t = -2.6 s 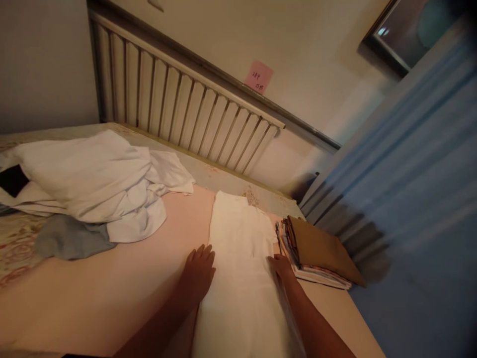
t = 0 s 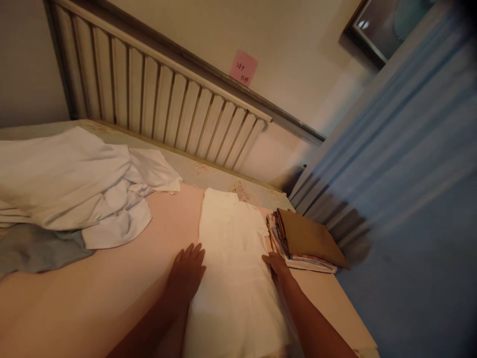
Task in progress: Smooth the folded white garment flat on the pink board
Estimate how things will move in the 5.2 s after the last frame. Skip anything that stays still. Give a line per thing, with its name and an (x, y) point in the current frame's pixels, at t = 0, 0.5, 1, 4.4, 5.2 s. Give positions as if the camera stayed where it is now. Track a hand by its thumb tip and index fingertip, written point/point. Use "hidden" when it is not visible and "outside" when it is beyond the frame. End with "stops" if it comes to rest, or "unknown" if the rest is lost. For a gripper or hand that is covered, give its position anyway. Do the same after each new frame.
folded white garment: (233, 271) (233, 272) (234, 272) (223, 247) (222, 246)
right hand: (261, 257)/(269, 260) (263, 262)/(271, 268) (265, 262)/(261, 256) (242, 191)/(244, 191) (221, 209)/(222, 210)

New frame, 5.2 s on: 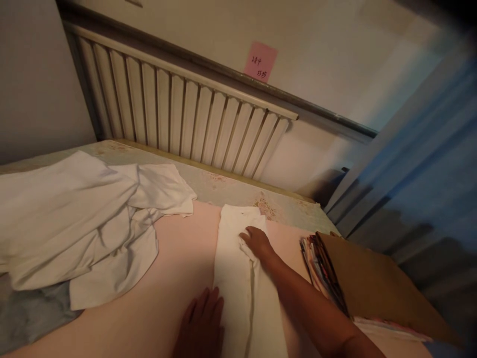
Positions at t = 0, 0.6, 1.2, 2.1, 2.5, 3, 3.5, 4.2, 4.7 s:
folded white garment: (245, 288) (245, 289) (246, 291) (251, 334) (255, 347) (256, 356) (254, 352) outside (255, 354)
left hand: (213, 323)/(224, 302) (214, 322)/(224, 301) (213, 323)/(224, 301) outside/(232, 355) outside outside outside outside outside
right hand: (242, 233)/(244, 232) (251, 242)/(247, 231) (245, 245)/(244, 236) outside outside outside outside outside outside

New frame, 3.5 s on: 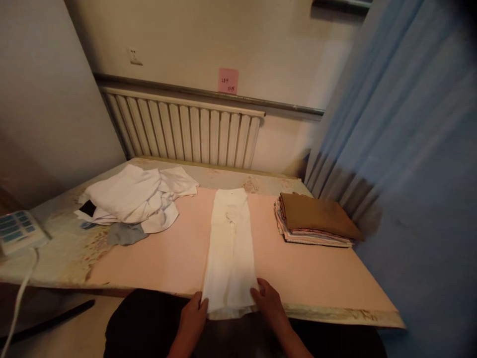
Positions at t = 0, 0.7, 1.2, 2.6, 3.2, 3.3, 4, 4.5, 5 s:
left hand: (203, 298)/(207, 301) (201, 296)/(203, 298) (209, 272)/(207, 278) (224, 307)/(231, 279) (223, 299)/(233, 288) (223, 297)/(233, 289) (227, 282)/(228, 273) (226, 261)/(227, 249) (225, 261)/(227, 249)
right hand: (256, 289)/(252, 283) (262, 274)/(259, 263) (242, 267)/(241, 254) stops

